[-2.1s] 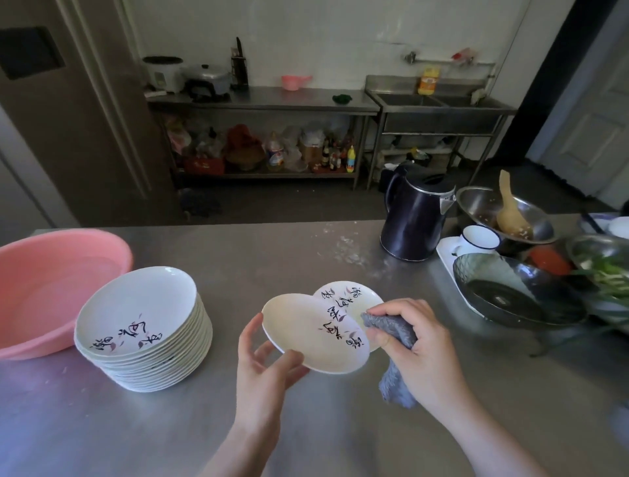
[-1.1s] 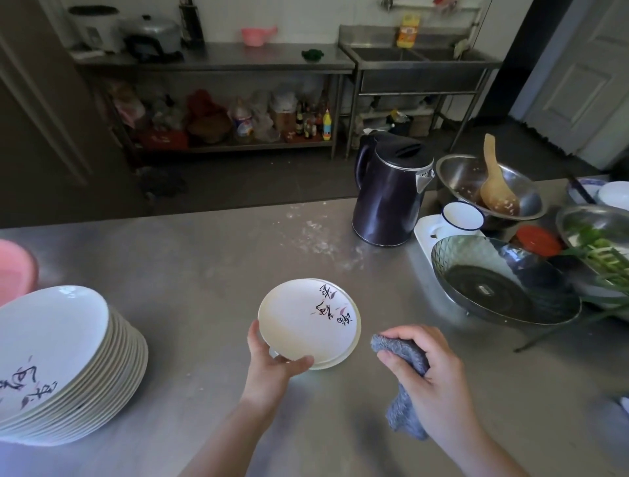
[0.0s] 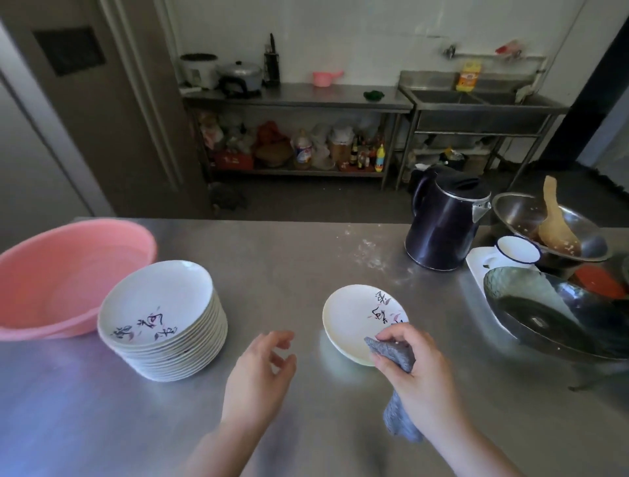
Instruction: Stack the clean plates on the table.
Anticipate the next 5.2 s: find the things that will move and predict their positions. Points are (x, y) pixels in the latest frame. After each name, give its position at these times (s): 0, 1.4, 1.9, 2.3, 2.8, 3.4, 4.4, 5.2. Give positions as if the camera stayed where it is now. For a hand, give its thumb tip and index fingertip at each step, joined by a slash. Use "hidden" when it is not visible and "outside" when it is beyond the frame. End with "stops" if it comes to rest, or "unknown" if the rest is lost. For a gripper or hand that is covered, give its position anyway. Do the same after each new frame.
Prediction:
white plate with calligraphy: (155, 303) (164, 302) (168, 301) (262, 369) (342, 473) outside (342, 473) (343, 466)
gray-blue cleaning cloth: (398, 377) (186, 365) (214, 368) (327, 421) outside (366, 472) (366, 463) (368, 432)
left hand: (290, 360)/(296, 339) (115, 330)/(93, 334) (107, 322)/(95, 320) (201, 395)/(187, 396) outside outside/(302, 457) outside/(301, 426) outside/(321, 460)
right hand: (370, 361)/(375, 349) (174, 354)/(164, 341) (202, 351)/(195, 340) (308, 396)/(308, 385) (384, 469)/(387, 457) (347, 453)/(348, 434) (367, 459)/(361, 450) (383, 463)/(362, 438)

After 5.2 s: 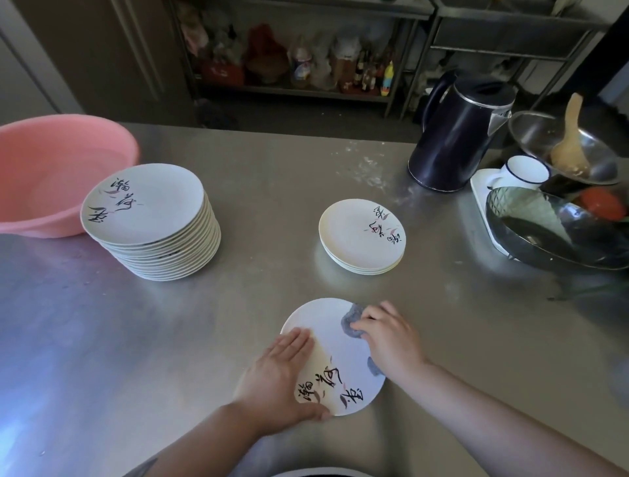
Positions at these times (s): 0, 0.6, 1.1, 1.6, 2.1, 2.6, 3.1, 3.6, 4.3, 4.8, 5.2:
white plate with calligraphy: (332, 356) (337, 362) (334, 360) (325, 344) (324, 349) (322, 354) (318, 334) (310, 251) (313, 246) (310, 279) (300, 274)
gray-blue cleaning cloth: (358, 329) (345, 325) (346, 326) (358, 348) (350, 335) (338, 381) (341, 353) (400, 318) (415, 297) (386, 207) (260, 178)
left hand: (340, 416)/(313, 350) (319, 413)/(325, 320) (326, 418)/(326, 328) (348, 400)/(317, 317) (315, 406)/(323, 320) (322, 411)/(317, 329) (307, 356)/(308, 324) (274, 292)/(230, 212) (280, 271)/(248, 183) (286, 287)/(266, 205) (276, 258)/(260, 181)
right hand: (369, 353)/(352, 334) (359, 327)/(340, 326) (365, 327)/(344, 328) (374, 353)/(355, 349) (373, 340)/(351, 343) (333, 423)/(333, 393) (336, 357)/(340, 352) (392, 267)/(368, 240) (411, 225)/(389, 213) (358, 193)/(350, 179) (279, 190)/(258, 185)

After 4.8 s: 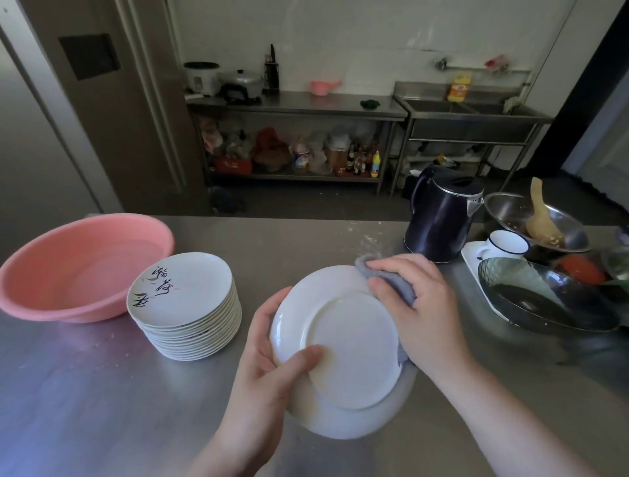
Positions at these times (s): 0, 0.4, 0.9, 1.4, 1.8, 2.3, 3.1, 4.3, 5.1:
white plate with calligraphy: (344, 352) (335, 348) (332, 339) (312, 305) (334, 285) (313, 233) (317, 241) (332, 281) (312, 266)
gray-blue cleaning cloth: (395, 290) (300, 273) (307, 263) (384, 283) (401, 254) (378, 291) (392, 274) (375, 257) (351, 292)
left hand: (327, 360)/(305, 293) (314, 336)/(301, 276) (312, 331)/(301, 269) (291, 310)/(264, 253) (305, 294)/(272, 241) (297, 248)/(245, 219) (300, 250)/(255, 213) (295, 272)/(290, 234) (276, 261)/(269, 227)
right hand: (372, 280)/(365, 269) (315, 281)/(298, 278) (322, 270)/(305, 264) (369, 266)/(359, 249) (385, 231)/(375, 214) (378, 279)/(380, 253) (395, 257)/(387, 235) (373, 251)/(360, 232) (354, 289)/(334, 279)

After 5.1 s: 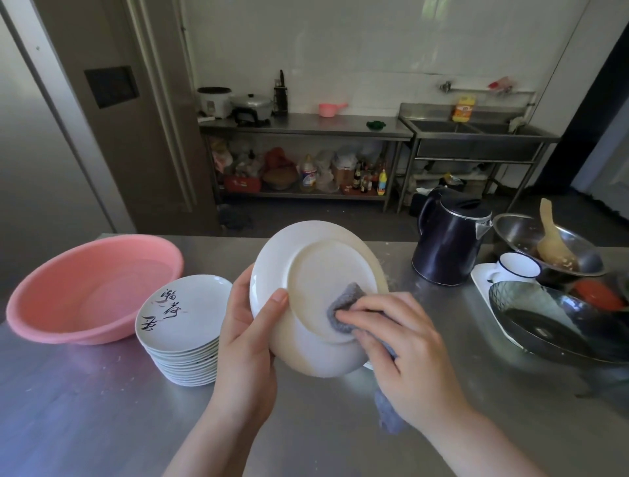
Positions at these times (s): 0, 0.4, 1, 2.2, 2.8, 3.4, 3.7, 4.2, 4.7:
white plate with calligraphy: (320, 298) (343, 321) (342, 350) (347, 330) (365, 322) (387, 323) (382, 327) stops
gray-blue cleaning cloth: (360, 325) (387, 282) (420, 309) (423, 347) (461, 360) (474, 352) (467, 359) (463, 366) (386, 359)
left hand: (285, 293)/(278, 258) (311, 311)/(314, 271) (300, 343)/(312, 296) (312, 312)/(311, 316) (354, 342)/(322, 304) (390, 347)/(353, 308) (379, 361)/(359, 305) (376, 363)/(349, 318) (316, 345)/(293, 312)
right hand: (363, 321)/(342, 310) (391, 283)/(374, 266) (387, 280)/(381, 262) (387, 337)/(384, 321) (428, 344)/(432, 329) (446, 338)/(453, 324) (439, 346)/(445, 330) (434, 350)/(441, 336) (363, 348)/(363, 329)

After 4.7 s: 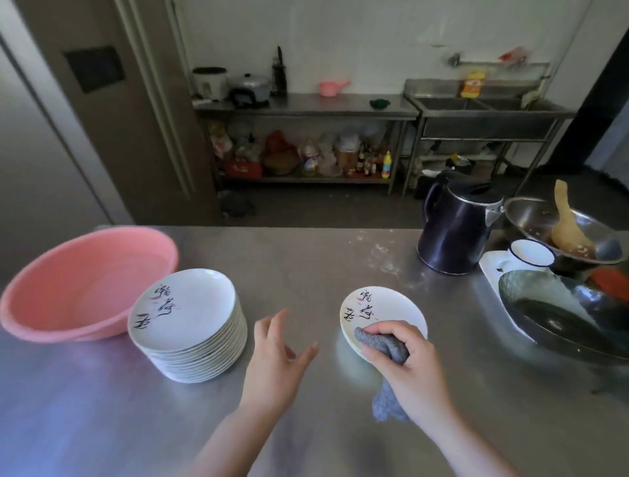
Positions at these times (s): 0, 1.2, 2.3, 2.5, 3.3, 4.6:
white plate with calligraphy: (182, 309) (188, 309) (323, 428) (342, 459) (349, 455) (352, 462)
gray-blue cleaning cloth: (387, 364) (229, 369) (398, 438) (409, 463) (360, 454) (342, 405)
left hand: (314, 344)/(290, 310) (141, 336)/(129, 344) (269, 442)/(257, 445) (292, 475)/outside (316, 470)/(311, 421) outside/(342, 436)
right hand: (362, 351)/(362, 331) (213, 359)/(203, 350) (376, 410)/(387, 396) (386, 437)/(398, 421) (352, 455)/(350, 436) (375, 438)/(344, 416)

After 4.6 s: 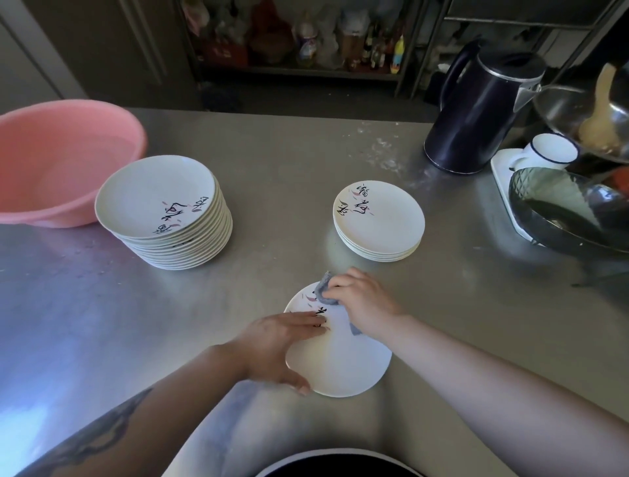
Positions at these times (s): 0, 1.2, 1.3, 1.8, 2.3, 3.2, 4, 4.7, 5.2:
white plate with calligraphy: (337, 339) (341, 341) (340, 344) (332, 336) (332, 329) (330, 321) (308, 219) (294, 211) (301, 223)
gray-blue cleaning cloth: (330, 293) (365, 315) (361, 314) (363, 318) (357, 311) (342, 351) (405, 257) (404, 246) (402, 148)
left hand: (313, 387)/(329, 318) (346, 419)/(332, 353) (346, 428)/(338, 357) (342, 400)/(331, 329) (323, 384)/(314, 304) (336, 366)/(303, 338) (279, 253)/(238, 191) (251, 228)/(217, 145) (273, 231)/(245, 133)
right hand: (361, 320)/(332, 302) (393, 329)/(363, 324) (388, 321)/(359, 323) (387, 335)/(359, 330) (385, 320)/(356, 320) (350, 371)/(344, 364) (371, 218)/(362, 196) (404, 177)/(389, 161) (364, 120)/(358, 92)

